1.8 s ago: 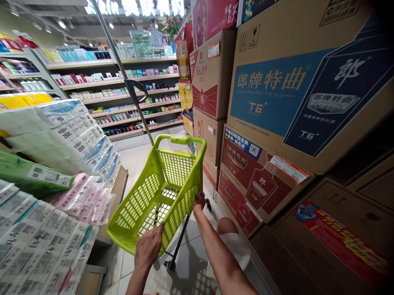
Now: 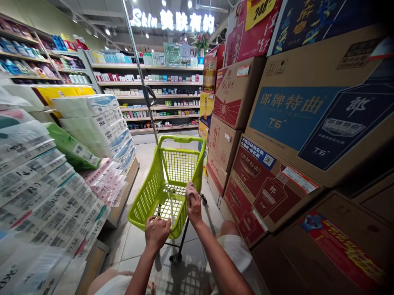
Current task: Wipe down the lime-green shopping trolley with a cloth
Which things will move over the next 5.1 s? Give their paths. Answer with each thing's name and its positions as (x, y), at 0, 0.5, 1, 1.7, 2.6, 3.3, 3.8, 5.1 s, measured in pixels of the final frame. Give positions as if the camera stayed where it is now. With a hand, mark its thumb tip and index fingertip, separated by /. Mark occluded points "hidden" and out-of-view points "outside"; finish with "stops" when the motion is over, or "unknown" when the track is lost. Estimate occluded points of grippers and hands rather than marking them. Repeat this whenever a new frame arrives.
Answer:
lime-green shopping trolley: (170, 185) (170, 183) (169, 181) (166, 182) (167, 181) (168, 181) hidden (162, 178)
small pinkish cloth: (190, 189) (193, 195) (191, 194) (183, 202) (193, 187) (194, 193) hidden (196, 202)
left hand: (170, 214)/(170, 228) (170, 213)/(170, 225) (171, 210)/(172, 222) (175, 207)/(177, 218) (163, 211)/(163, 219) (164, 208)/(164, 217) unknown
right hand: (189, 197)/(185, 191) (191, 198)/(189, 194) (189, 199)/(187, 193) (186, 205)/(178, 203) (191, 196)/(189, 188) (193, 202)/(189, 198) unknown

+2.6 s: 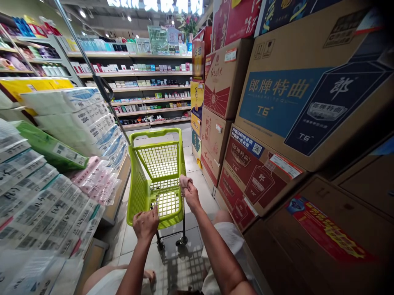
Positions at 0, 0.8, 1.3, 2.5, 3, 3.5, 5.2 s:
small pinkish cloth: (185, 182) (186, 188) hidden (189, 196) (176, 200) (189, 193) (186, 203)
right hand: (183, 191)/(181, 184) (186, 197)/(182, 193) unknown

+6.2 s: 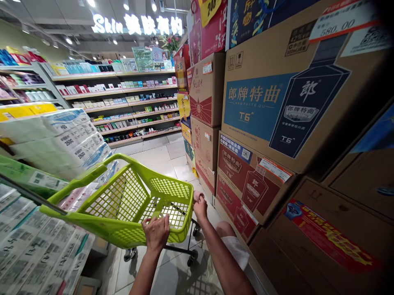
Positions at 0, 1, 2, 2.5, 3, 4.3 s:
lime-green shopping trolley: (135, 206) (127, 210) (126, 213) (127, 216) (127, 221) (136, 213)
small pinkish cloth: hidden (183, 215) (197, 205) (204, 200) hidden hidden
left hand: (167, 214)/(169, 226) (167, 213)/(169, 225) (168, 211)/(167, 211) (168, 217)/(177, 204) (173, 216)/(182, 200) (146, 233)/(157, 214)

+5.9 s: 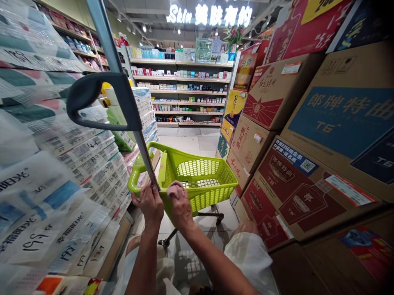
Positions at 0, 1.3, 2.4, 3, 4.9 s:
lime-green shopping trolley: (183, 180) (187, 175) (186, 176) (191, 174) (197, 178)
small pinkish cloth: hidden (196, 189) (233, 189) (228, 188) (218, 190)
left hand: (153, 189)/(156, 183) (181, 183)/(181, 183) (182, 184)/(182, 182) (193, 187)/(193, 183) (180, 191)/(175, 180)

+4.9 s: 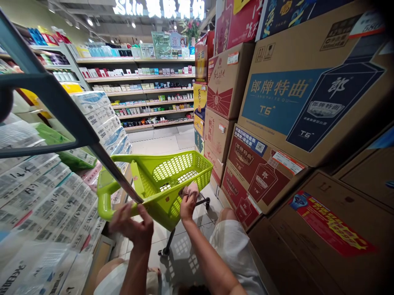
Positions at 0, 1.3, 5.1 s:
lime-green shopping trolley: (160, 186) (167, 180) (157, 165)
small pinkish cloth: (191, 189) (142, 171) (185, 173)
left hand: (140, 206)/(132, 195) (124, 183)/(135, 183) (178, 167)/(171, 181)
right hand: (186, 195)/(186, 189) (138, 177)/(141, 170) (179, 175)/(183, 172)

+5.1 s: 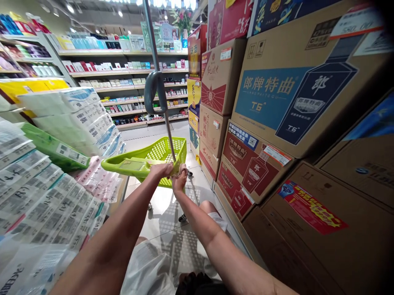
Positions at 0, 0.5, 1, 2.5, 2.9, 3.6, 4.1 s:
lime-green shopping trolley: (154, 162) (151, 161) hidden (157, 167) (161, 167) stops
small pinkish cloth: (182, 170) (182, 168) (183, 166) (170, 166) (170, 163) (158, 167) (183, 159)

